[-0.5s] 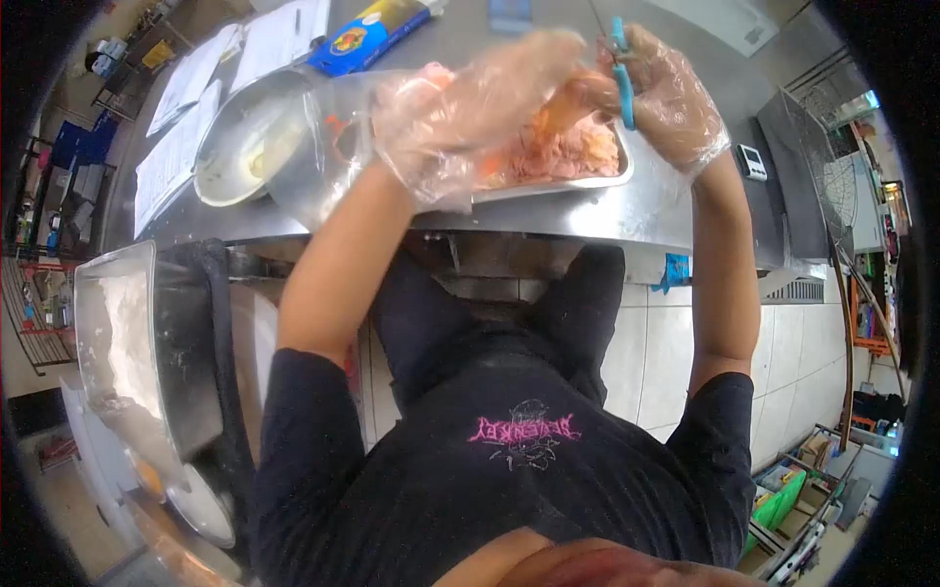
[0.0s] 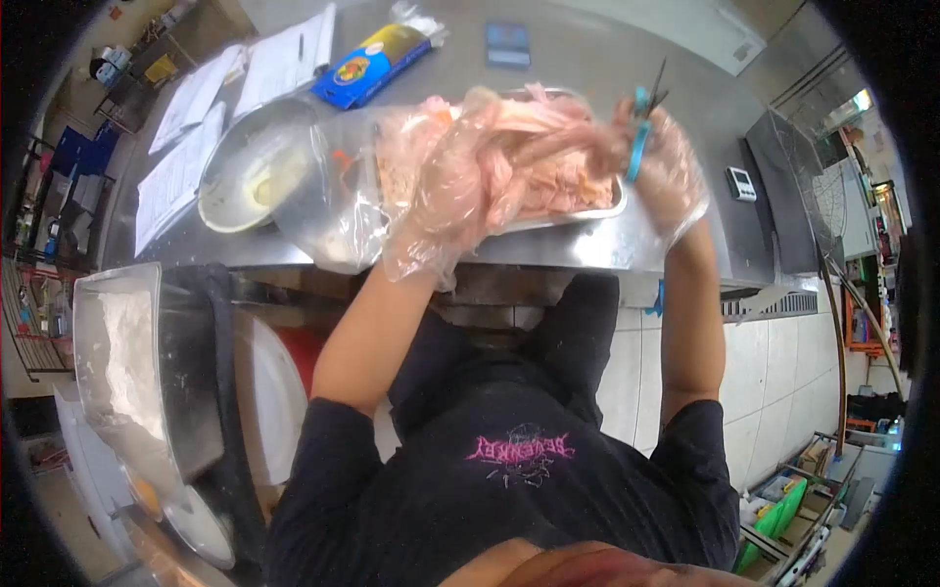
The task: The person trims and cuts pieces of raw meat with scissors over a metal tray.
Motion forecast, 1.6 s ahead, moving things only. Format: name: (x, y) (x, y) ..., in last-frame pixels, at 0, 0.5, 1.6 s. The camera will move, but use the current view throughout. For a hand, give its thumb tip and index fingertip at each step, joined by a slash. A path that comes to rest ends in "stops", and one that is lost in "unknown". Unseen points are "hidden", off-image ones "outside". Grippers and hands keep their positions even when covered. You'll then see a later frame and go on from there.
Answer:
blue-handled scissors: (643, 123) (551, 207) (570, 198)
piece of raw chicken: (526, 150) (525, 167) (549, 167)
left hand: (489, 96)/(532, 133) (530, 168)/(545, 142) (547, 197)/(536, 190)
right hand: (593, 144)/(601, 123) (546, 237)/(533, 250) (582, 209)/(532, 214)

